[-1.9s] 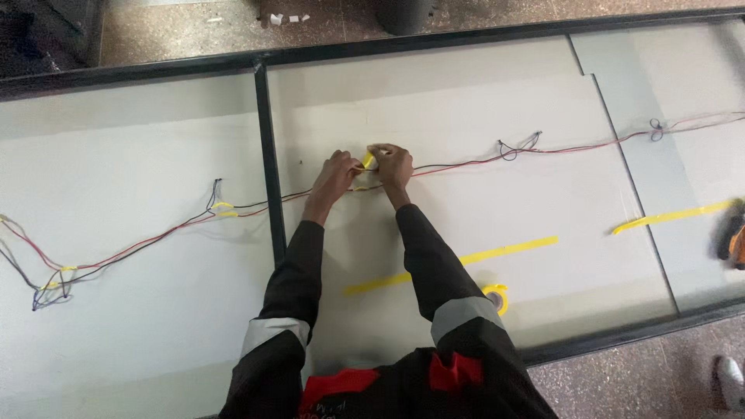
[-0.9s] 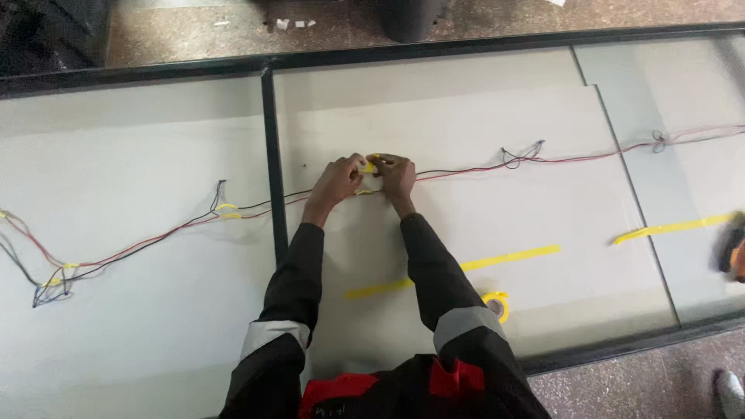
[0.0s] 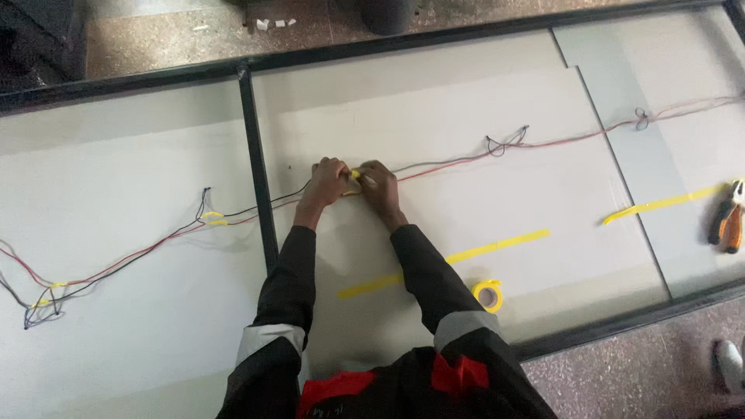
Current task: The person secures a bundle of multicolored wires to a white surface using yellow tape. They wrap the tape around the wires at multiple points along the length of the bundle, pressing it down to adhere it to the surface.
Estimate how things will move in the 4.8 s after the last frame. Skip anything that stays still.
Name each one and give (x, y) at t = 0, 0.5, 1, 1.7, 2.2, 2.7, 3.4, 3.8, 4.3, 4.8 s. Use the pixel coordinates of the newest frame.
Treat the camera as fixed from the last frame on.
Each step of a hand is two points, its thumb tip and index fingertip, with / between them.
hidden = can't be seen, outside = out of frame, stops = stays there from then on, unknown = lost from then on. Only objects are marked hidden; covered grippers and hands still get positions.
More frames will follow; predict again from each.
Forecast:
short piece of yellow tape: (355, 173) (353, 158) (350, 173) (355, 157) (350, 176) (352, 167) stops
right hand: (354, 171)/(353, 171) (353, 156)/(356, 156) (357, 172)/(350, 161) (355, 153)/(358, 157) (366, 175)/(360, 160) (355, 164)/(358, 170) (358, 160)/(359, 155) (354, 174)/(352, 170) (353, 165)/(358, 156) (359, 177)/(360, 175)

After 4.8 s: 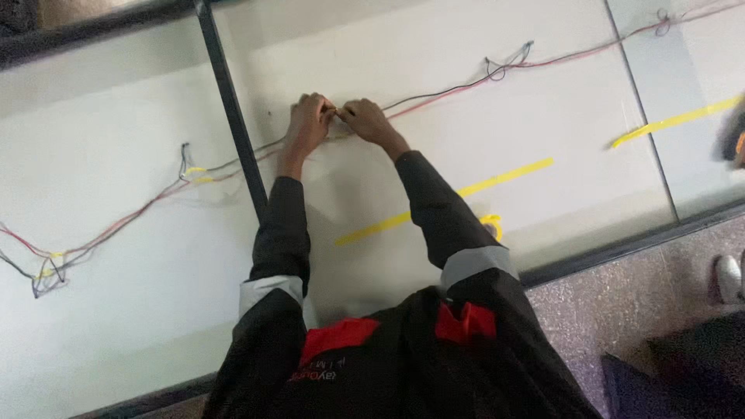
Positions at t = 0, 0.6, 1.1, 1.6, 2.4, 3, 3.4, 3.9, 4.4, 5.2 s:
left hand: (336, 114)/(330, 117) (367, 176)/(364, 175) (395, 224)/(388, 224) (393, 221)/(389, 222) (394, 216)/(391, 217) (379, 210)/(375, 207) (396, 223)/(390, 224) (388, 231)/(387, 228) (379, 225)/(378, 229) (387, 221)/(383, 222)
right hand: (344, 120)/(345, 118) (510, 218)/(506, 212) (453, 222)/(447, 221) (453, 228)/(447, 229) (430, 251)/(426, 247) (434, 257)/(430, 247) (445, 251)/(439, 238) stops

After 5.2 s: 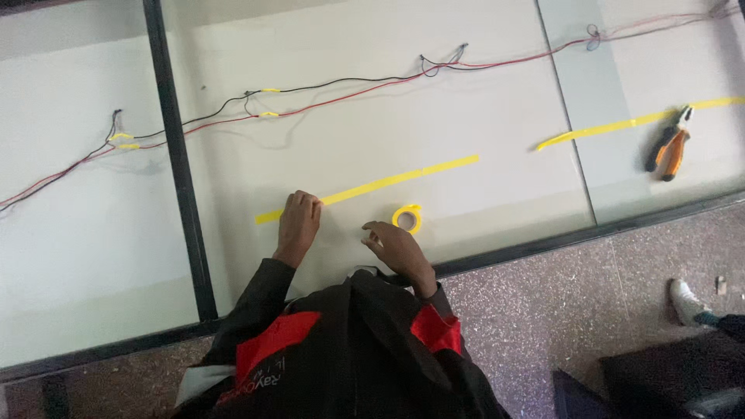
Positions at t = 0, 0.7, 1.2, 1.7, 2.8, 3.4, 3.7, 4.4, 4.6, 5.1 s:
red and black wire bundle: (326, 100) (326, 100) (326, 100) (326, 100) (326, 100) (426, 84) (436, 74) (442, 75) stops
short piece of yellow tape: (277, 215) (256, 192) (382, 202) (425, 200) (484, 91) (484, 79) (488, 78) (479, 80) (480, 67) (476, 67)
left hand: (320, 204)/(316, 204) (250, 188)/(252, 191) (366, 200)/(366, 198) (416, 183)/(416, 184) (488, 77)/(479, 83) (462, 67)/(461, 61) (474, 46)/(465, 53) (469, 45)/(469, 49) (471, 45)/(469, 48) (474, 44)/(469, 42)
right hand: (364, 240)/(363, 228) (373, 233)/(372, 216) (382, 218)/(397, 188) (423, 229)/(429, 201) (483, 97)/(476, 100) (483, 59)/(473, 66) (492, 56)/(478, 62) (477, 62)/(472, 68) (473, 52)/(472, 52) (470, 53)/(470, 56)

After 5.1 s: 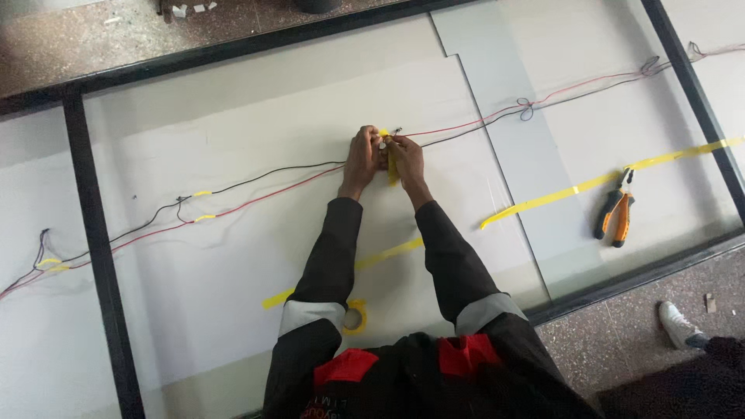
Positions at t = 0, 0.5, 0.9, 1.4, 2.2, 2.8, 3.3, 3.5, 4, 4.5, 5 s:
short piece of yellow tape: (390, 155) (392, 158) (389, 165) (390, 170) (390, 153) (393, 137) (392, 133) (392, 136) (385, 139) (377, 148) (394, 140)
left hand: (381, 137)/(378, 133) (386, 137)/(386, 136) (389, 140)/(389, 140) (389, 149)/(390, 151) (388, 151)/(389, 148) (388, 150)/(388, 145) (389, 150)/(389, 150) (387, 147)/(391, 147) (377, 129)/(382, 134) (380, 134)/(385, 142) (379, 142)/(387, 134)
right hand: (387, 137)/(389, 137) (385, 141)/(385, 141) (385, 148)/(382, 153) (386, 158)/(383, 167) (394, 149)/(390, 144) (398, 129)/(398, 128) (400, 122)/(401, 124) (407, 125)/(407, 124) (394, 144)/(393, 139) (382, 143)/(375, 136) (395, 136)/(394, 132)

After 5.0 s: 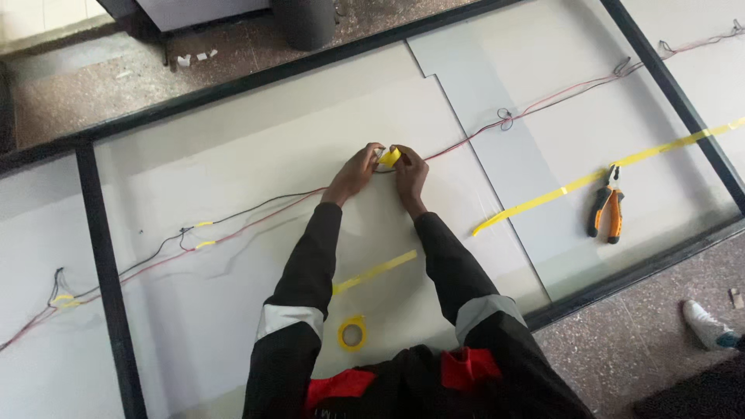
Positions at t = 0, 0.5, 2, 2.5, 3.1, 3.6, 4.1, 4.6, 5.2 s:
red and black wire bundle: (377, 166) (377, 167) (365, 161) (360, 157) (358, 163) (359, 162) (358, 163) (363, 160) (368, 163)
short piece of yellow tape: (391, 156) (394, 145) (375, 160) (367, 158) (371, 156) (372, 157) (373, 159) (381, 165) (382, 163)
left hand: (378, 159)/(384, 150) (374, 166)/(382, 157) (367, 157)/(377, 153) (370, 146)/(376, 141) (369, 147)/(369, 141) (368, 150)/(367, 144) (370, 152)/(368, 145) (370, 152)/(369, 147) (370, 155)/(375, 153)
right hand: (392, 151)/(391, 148) (391, 136)/(392, 143) (382, 159)/(378, 147) (374, 157)/(374, 147) (356, 164)/(368, 166) (371, 164)/(378, 156) (377, 163)/(379, 167) (385, 180)/(388, 180) (394, 177)/(392, 178)

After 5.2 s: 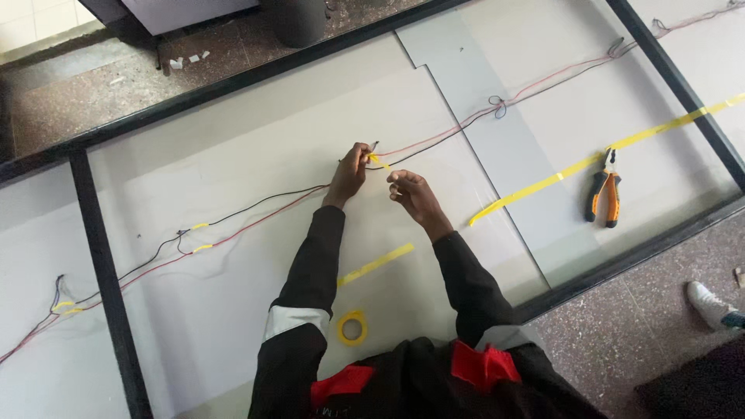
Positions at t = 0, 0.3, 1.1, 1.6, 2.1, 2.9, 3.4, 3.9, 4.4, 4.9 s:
short piece of yellow tape: (378, 162) (381, 171) (382, 150) (379, 141) (380, 153) (388, 139) (384, 151) (373, 157) (382, 140) (378, 156)
right hand: (391, 175)/(389, 177) (398, 174)/(400, 173) (384, 146)/(381, 144) (379, 138)/(380, 139) (384, 159)/(382, 144) (385, 135)/(387, 144) (384, 137)/(392, 136) (377, 157)/(372, 149) (382, 138)/(384, 137) (389, 157)/(383, 134)

